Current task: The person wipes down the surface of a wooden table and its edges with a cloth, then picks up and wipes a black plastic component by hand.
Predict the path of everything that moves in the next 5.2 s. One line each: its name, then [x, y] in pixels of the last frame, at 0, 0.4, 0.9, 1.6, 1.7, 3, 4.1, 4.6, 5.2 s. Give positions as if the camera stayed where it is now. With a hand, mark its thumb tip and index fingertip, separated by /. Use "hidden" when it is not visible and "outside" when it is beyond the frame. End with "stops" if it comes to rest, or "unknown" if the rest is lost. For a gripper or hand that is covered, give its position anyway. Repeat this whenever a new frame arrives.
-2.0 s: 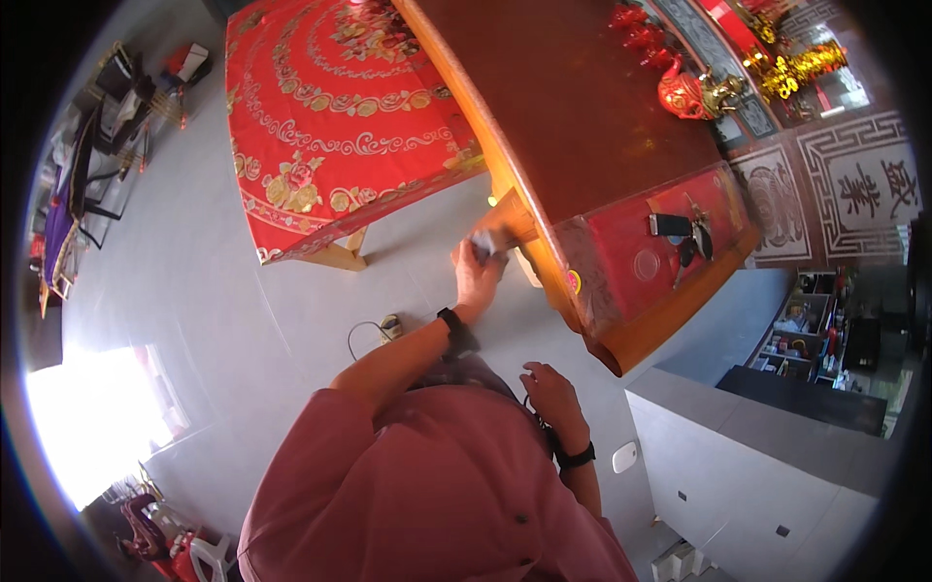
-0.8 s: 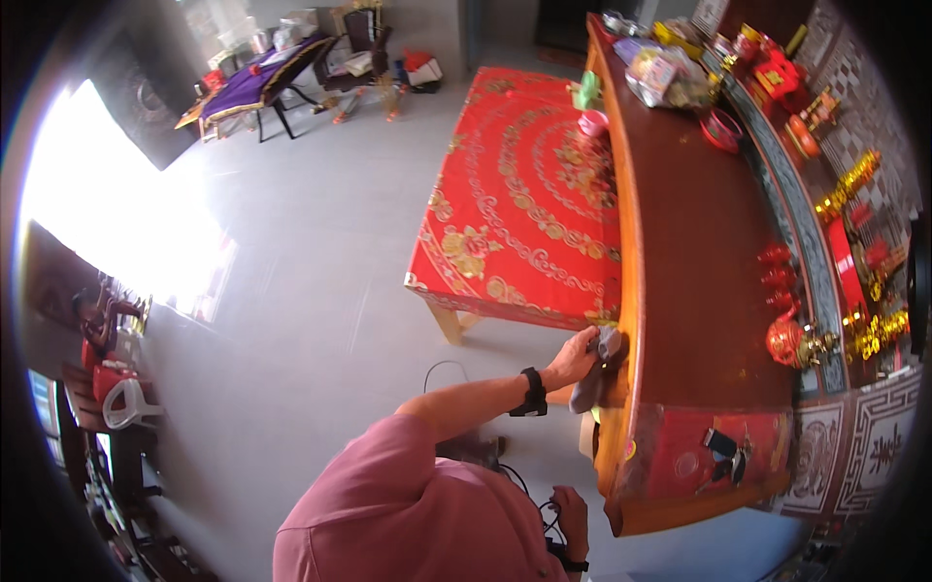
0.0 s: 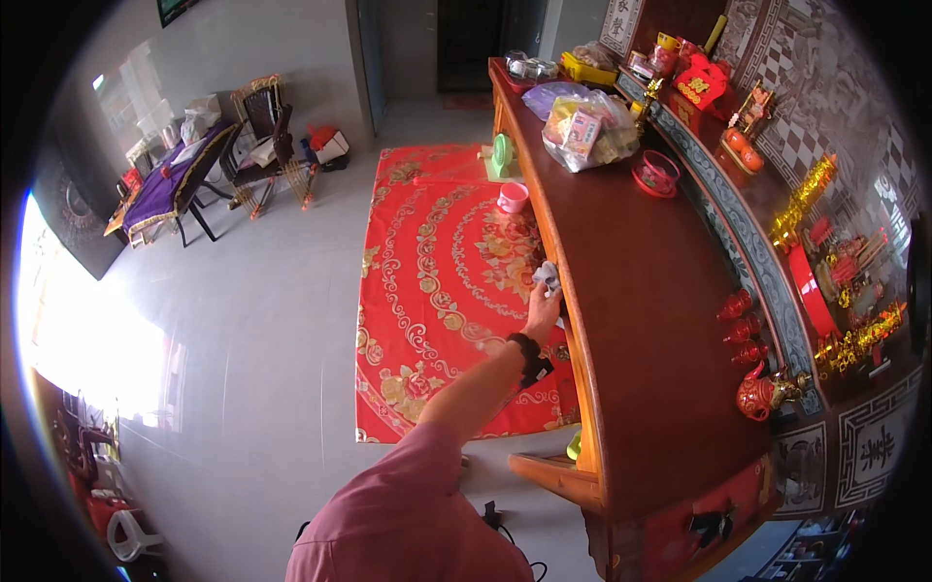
gray cleaning cloth: [548, 276] [569, 340] [581, 398] [552, 577] [537, 580] [715, 519] [645, 558] outside [707, 488]
left hand: [570, 291]/[570, 284] [575, 350]/[566, 340] [580, 411]/[584, 384] [540, 575]/[561, 571] [532, 578]/[547, 569] outside/[595, 569] outside/[597, 569] [599, 580]/[596, 564] outside/[584, 565]
right hand: [558, 563]/[563, 559] [566, 550]/[570, 546] [564, 526]/[567, 523] outside outside/[548, 579] [709, 525]/[725, 517] [661, 556]/[672, 547] outside/[574, 574] [713, 489]/[716, 475]

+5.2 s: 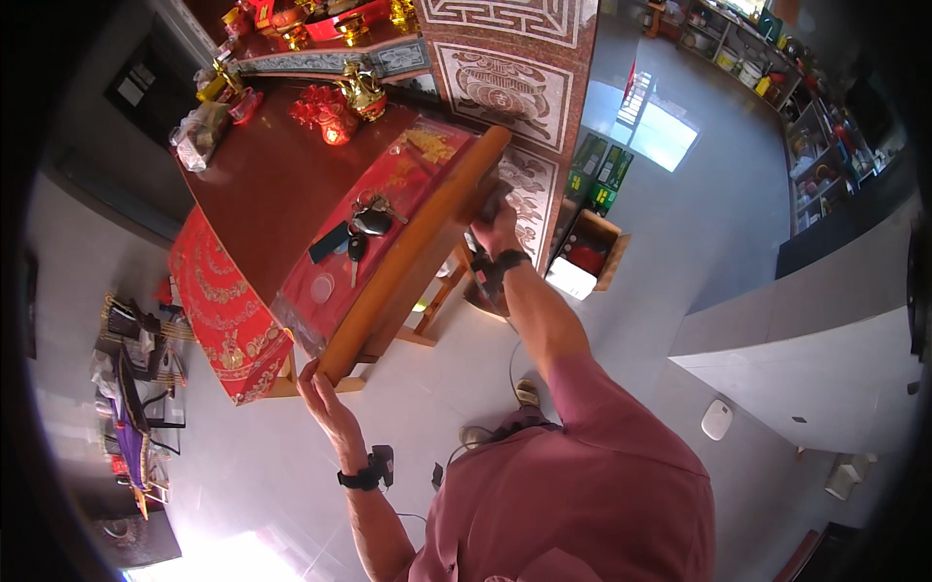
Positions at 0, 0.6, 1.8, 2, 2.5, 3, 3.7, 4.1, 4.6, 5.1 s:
gray cleaning cloth: [492, 201] [503, 184] [433, 297] [394, 362] [418, 390] [381, 325] [330, 325] [302, 287] [337, 306] [346, 302]
left hand: [312, 374]/[314, 360] [307, 387]/[309, 371] [314, 385]/[315, 369] [318, 380]/[318, 363] [403, 386]/[399, 373] [380, 327]/[379, 323] [342, 319]/[332, 312] [310, 296]/[303, 286] [345, 313]/[336, 306] [357, 317]/[344, 304]
right hand: [498, 196]/[484, 185] [505, 179]/[499, 171] [438, 264]/[426, 258] [406, 323]/[393, 324] [418, 377]/[417, 380] [515, 361]/[515, 359] [459, 323]/[451, 312] [356, 330]/[355, 305] [357, 336]/[373, 314] [358, 361]/[376, 335]

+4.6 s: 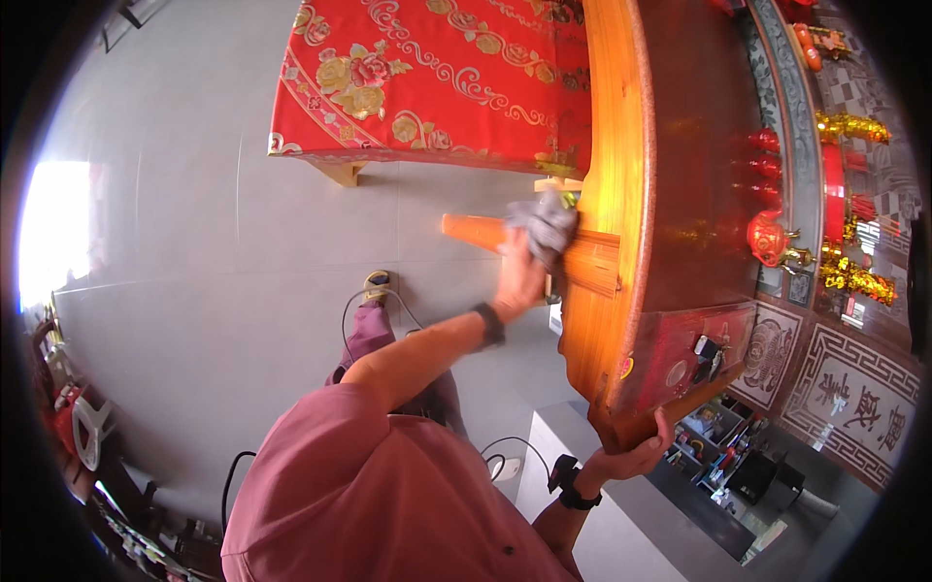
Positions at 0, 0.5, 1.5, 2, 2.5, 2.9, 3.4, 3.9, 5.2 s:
gray cleaning cloth: [545, 227] [556, 238] [538, 236] [386, 264] [354, 307] [426, 399] [445, 413] [250, 374] [103, 70]
left hand: [546, 247]/[543, 223] [548, 265]/[553, 236] [532, 268]/[534, 244] [379, 274]/[378, 268] [344, 321]/[345, 309] [414, 389]/[438, 380] [423, 413]/[441, 409] [248, 383]/[246, 367] unknown
right hand: [658, 440]/[657, 411] [629, 440]/[642, 422] [614, 430]/[633, 425] [632, 420]/[630, 406] [608, 420]/[631, 419] [490, 449]/[502, 430] [446, 406]/[438, 389] [269, 397]/[251, 334] [105, 75]/[110, 71]

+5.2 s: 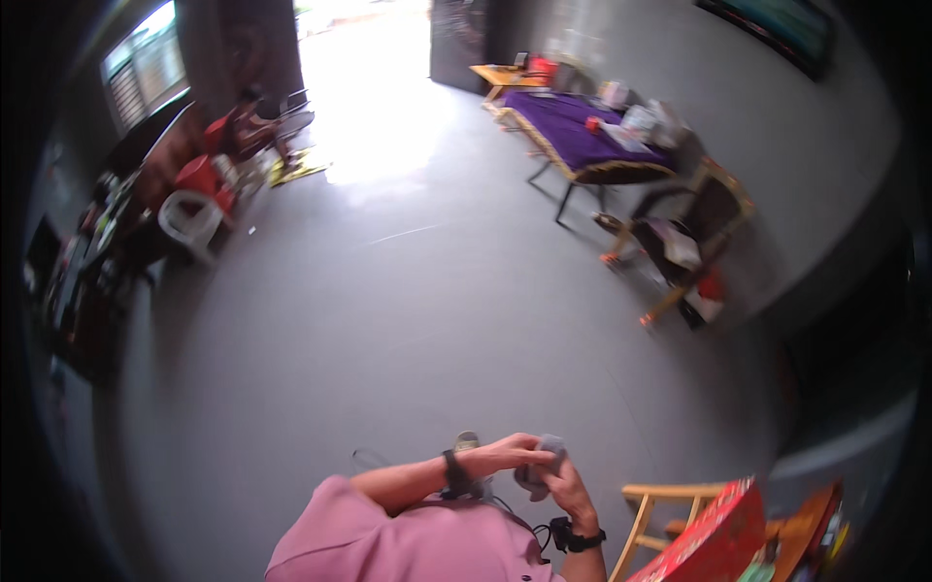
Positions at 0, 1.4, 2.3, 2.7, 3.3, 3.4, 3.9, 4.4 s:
gray cleaning cloth: [543, 460] [626, 222] [639, 186] [636, 190] [669, 182] [672, 176] [657, 175] [664, 176]
purple tablecloth with gold fringe: [580, 134] [580, 134] [580, 134] [580, 134] [620, 132] [626, 130] [589, 144] [582, 143]
left hand: [552, 457]/[554, 463] [603, 180]/[603, 186] [624, 166]/[628, 160] [629, 170]/[632, 166] [629, 174]/[632, 169] [630, 174]/[633, 168] [629, 170]/[629, 162] [627, 172]/[628, 162]
right hand: [538, 467]/[540, 450] [628, 220]/[629, 223] [639, 187]/[639, 186] [640, 189]/[638, 192] [664, 175]/[664, 181] [666, 165]/[667, 171] [655, 172]/[659, 176] [664, 172]/[662, 177]

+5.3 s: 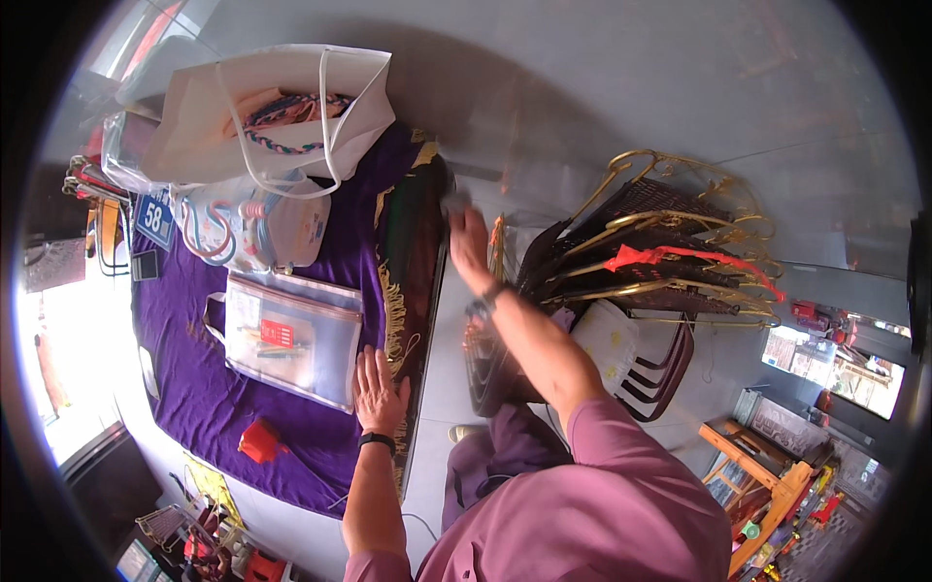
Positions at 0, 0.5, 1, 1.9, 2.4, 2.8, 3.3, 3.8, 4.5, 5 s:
gray cleaning cloth: [456, 205] [421, 286] [425, 242] [465, 173] [450, 273] [433, 402] [464, 161] [436, 348] [402, 364] [405, 349]
purple tablecloth with gold fringe: [269, 338] [270, 344] [272, 347] [269, 333] [267, 341] [263, 333] [261, 337] [257, 339] [264, 363] [265, 363]
left hand: [403, 380]/[378, 351] [406, 377]/[379, 347] [395, 374]/[379, 346] [391, 373]/[378, 344] [388, 377]/[375, 348] [388, 376]/[375, 346] [387, 377]/[375, 348] [385, 377]/[374, 348] [376, 372]/[368, 344] [395, 439]/[388, 418]
right hand: [453, 210]/[454, 203] [423, 324]/[417, 296] [429, 281]/[420, 254] [458, 180]/[454, 178] [456, 266]/[451, 255] [429, 378]/[425, 372] [463, 165]/[450, 166] [436, 312]/[424, 319] [420, 395]/[405, 379] [415, 366]/[404, 351]

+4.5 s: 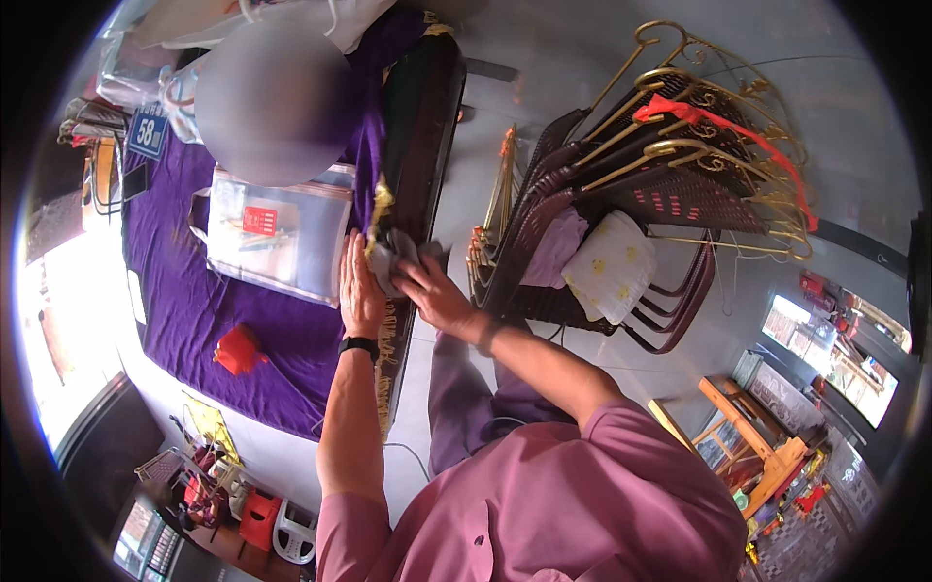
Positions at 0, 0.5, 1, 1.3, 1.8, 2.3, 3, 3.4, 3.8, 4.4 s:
gray cleaning cloth: [396, 259] [400, 242] [403, 153] [397, 364] [439, 209] [459, 194] [449, 201] [459, 158] [420, 353] [410, 394]
purple tablecloth with gold fringe: [255, 276] [247, 299] [243, 298] [247, 295] [252, 287] [255, 290] [260, 286] [254, 288] [253, 295] [243, 327]
left hand: [366, 267]/[358, 234] [385, 347]/[378, 320] [350, 354]/[337, 335] [353, 379]/[334, 360] [345, 380]/[334, 360] [344, 382]/[333, 362] [342, 387]/[330, 367] [340, 387]/[328, 367] [341, 386]/[329, 366] [358, 409]/[332, 395]
right hand: [414, 295]/[398, 276] [411, 262]/[399, 244] [415, 175]/[411, 154] [404, 381]/[392, 383] [434, 219]/[438, 207] [470, 188]/[471, 178] [460, 183]/[457, 169] [455, 150]/[451, 148] [418, 352]/[409, 345] [404, 366]/[400, 356]

